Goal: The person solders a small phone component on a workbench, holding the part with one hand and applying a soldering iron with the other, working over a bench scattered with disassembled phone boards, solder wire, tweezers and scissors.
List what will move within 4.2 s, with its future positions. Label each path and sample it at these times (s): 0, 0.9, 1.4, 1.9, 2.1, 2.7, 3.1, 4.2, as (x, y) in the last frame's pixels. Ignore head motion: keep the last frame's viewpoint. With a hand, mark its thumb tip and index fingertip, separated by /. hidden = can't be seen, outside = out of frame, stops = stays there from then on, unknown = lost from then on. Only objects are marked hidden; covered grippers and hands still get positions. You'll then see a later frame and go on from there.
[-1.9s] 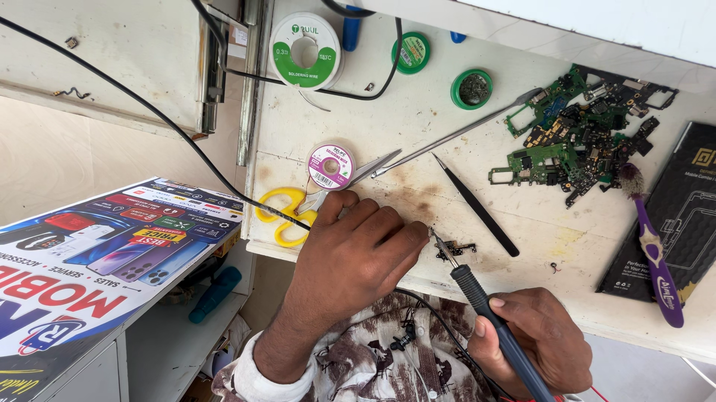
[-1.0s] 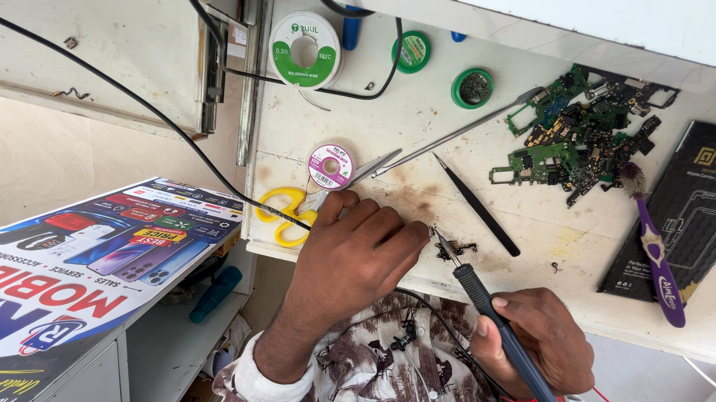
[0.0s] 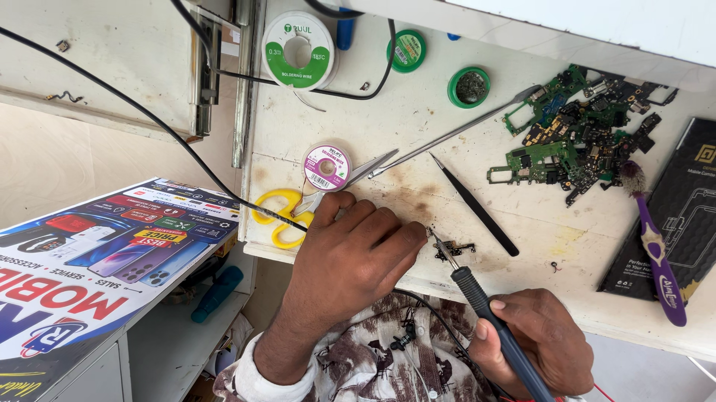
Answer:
blue-grey soldering iron: (490, 320) (486, 323) (495, 321) (504, 317) (505, 316) (502, 311) (495, 305) (506, 317)
tiny metal phone component: (428, 231) (425, 231) (424, 230) (418, 227) (415, 226) (408, 222) (419, 230) hidden
left hand: (412, 246)/(414, 235) (409, 247)/(411, 236) (419, 242)/(407, 226) (403, 242)/(421, 218) (403, 237)/(415, 219) (389, 224)/(393, 219) (401, 236)/(404, 226) (417, 260)/(418, 250)
right hand: (481, 314)/(503, 298) (477, 314)/(498, 301) (486, 318)/(511, 303) (500, 316)/(520, 300) (507, 313)/(523, 297) (500, 309)/(519, 293) (489, 315)/(518, 297) (501, 332)/(534, 322)

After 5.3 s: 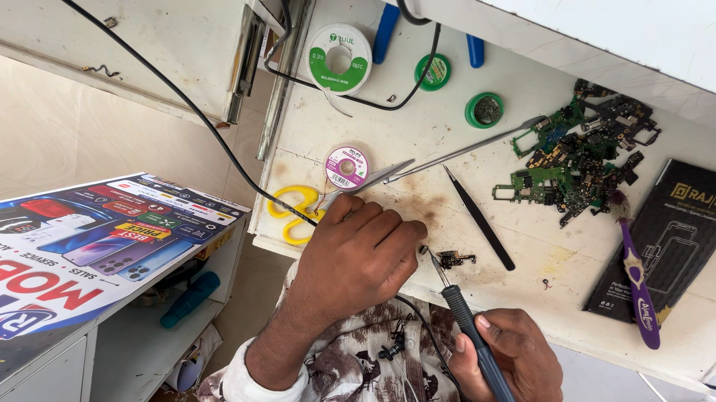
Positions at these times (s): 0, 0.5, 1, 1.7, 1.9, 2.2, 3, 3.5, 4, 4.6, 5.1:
blue-grey soldering iron: (471, 333) (470, 334) (466, 334) (464, 336) (466, 336) (462, 335) (462, 338) (461, 338) (460, 339) (462, 340) (475, 347)
left hand: (407, 249)/(415, 233) (410, 252)/(411, 242) (411, 256)/(407, 247) stops
right hand: (462, 334)/(483, 326) (458, 333)/(481, 326) (453, 334)/(477, 325) (452, 336)/(475, 327) (453, 334)/(476, 326) (450, 333)/(474, 325) (447, 336)/(469, 326) (446, 333)/(468, 325) (445, 334)/(469, 326) (447, 337)/(471, 327) (471, 366)/(501, 356)

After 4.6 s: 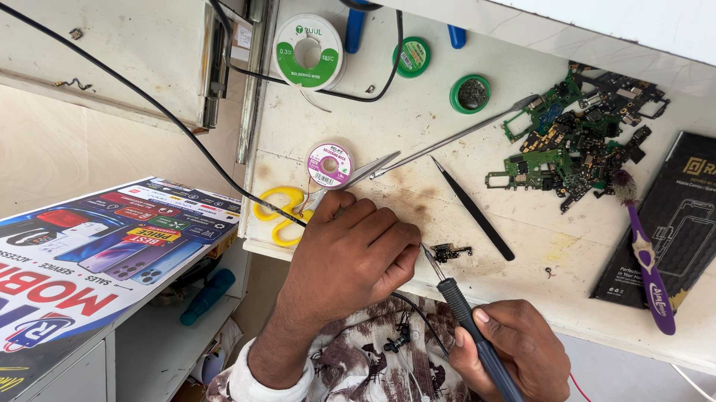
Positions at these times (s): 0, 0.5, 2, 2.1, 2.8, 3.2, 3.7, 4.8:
blue-grey soldering iron: (472, 327) (488, 333) (501, 320) (501, 317) (503, 331) (501, 332) (492, 327) (497, 308)
black tweezers: (475, 211) (475, 211) (475, 211) (475, 211) (475, 211) (475, 211) (475, 211) (434, 129)
left hand: (412, 247)/(407, 240) (412, 245)/(407, 237) (413, 245)/(410, 238) (417, 247)/(409, 242) (423, 260)/(414, 251) (424, 261)/(414, 251) (415, 258)/(410, 250) (515, 180)/(520, 179)
right hand: (457, 324)/(481, 314) (484, 351)/(514, 341) (493, 321)/(514, 306) (495, 318)/(515, 305) (498, 329)/(512, 320) (497, 330)/(511, 321) (487, 327)/(503, 315) (477, 278)/(490, 273)

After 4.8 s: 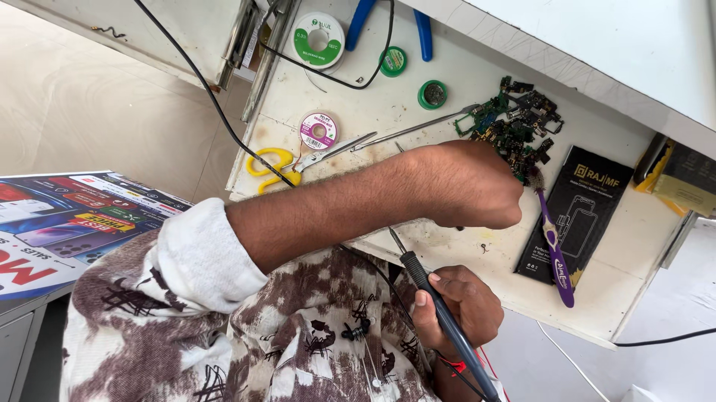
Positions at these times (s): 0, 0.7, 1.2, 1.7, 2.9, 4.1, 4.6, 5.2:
blue-grey soldering iron: (443, 314) (441, 315) (442, 313) (437, 315) (441, 316) (471, 321) (456, 341) (459, 343)
black tweezers: (401, 150) (373, 191) (343, 234) (343, 254) (342, 264) (333, 286) (321, 307) (324, 308)
tiny metal phone component: hidden hidden hidden hidden (381, 229) (377, 242) (372, 262) (375, 262)
left hand: (464, 205)/(468, 203) (401, 211)/(410, 192) (373, 226)/(370, 220) (371, 244)/(365, 237) (366, 249)/(366, 242) (357, 265)/(357, 259) (355, 299)/(345, 291) (365, 302)/(353, 291)
right hand: (427, 286)/(439, 282) (426, 284)/(438, 283) (432, 294)/(446, 290) (429, 296)/(442, 293) (429, 294)/(442, 292) (441, 308)/(460, 292) (438, 338)/(454, 321) (446, 338)/(461, 322)

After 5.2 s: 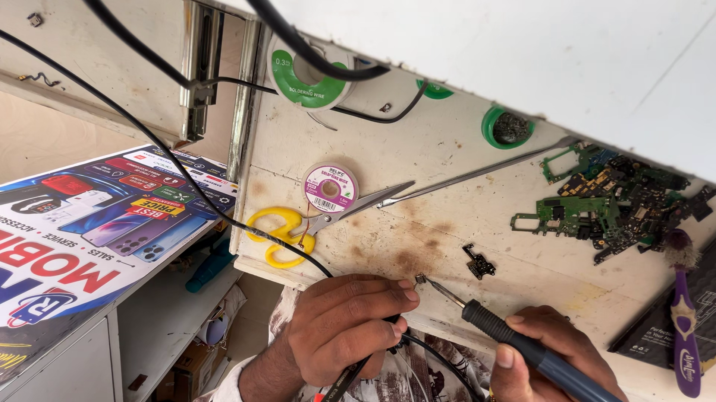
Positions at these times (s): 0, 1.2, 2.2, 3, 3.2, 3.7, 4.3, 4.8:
blue-grey soldering iron: (518, 343) (525, 344) (527, 341) (528, 343) (529, 344) (531, 346) (525, 346) (481, 347)
right hand: (503, 337)/(522, 319) (509, 340)/(529, 320) (508, 341)/(524, 319) (513, 341)/(529, 318) (514, 344)/(532, 318) (514, 346)/(531, 320) (502, 345)/(522, 322) (483, 349)/(497, 343)

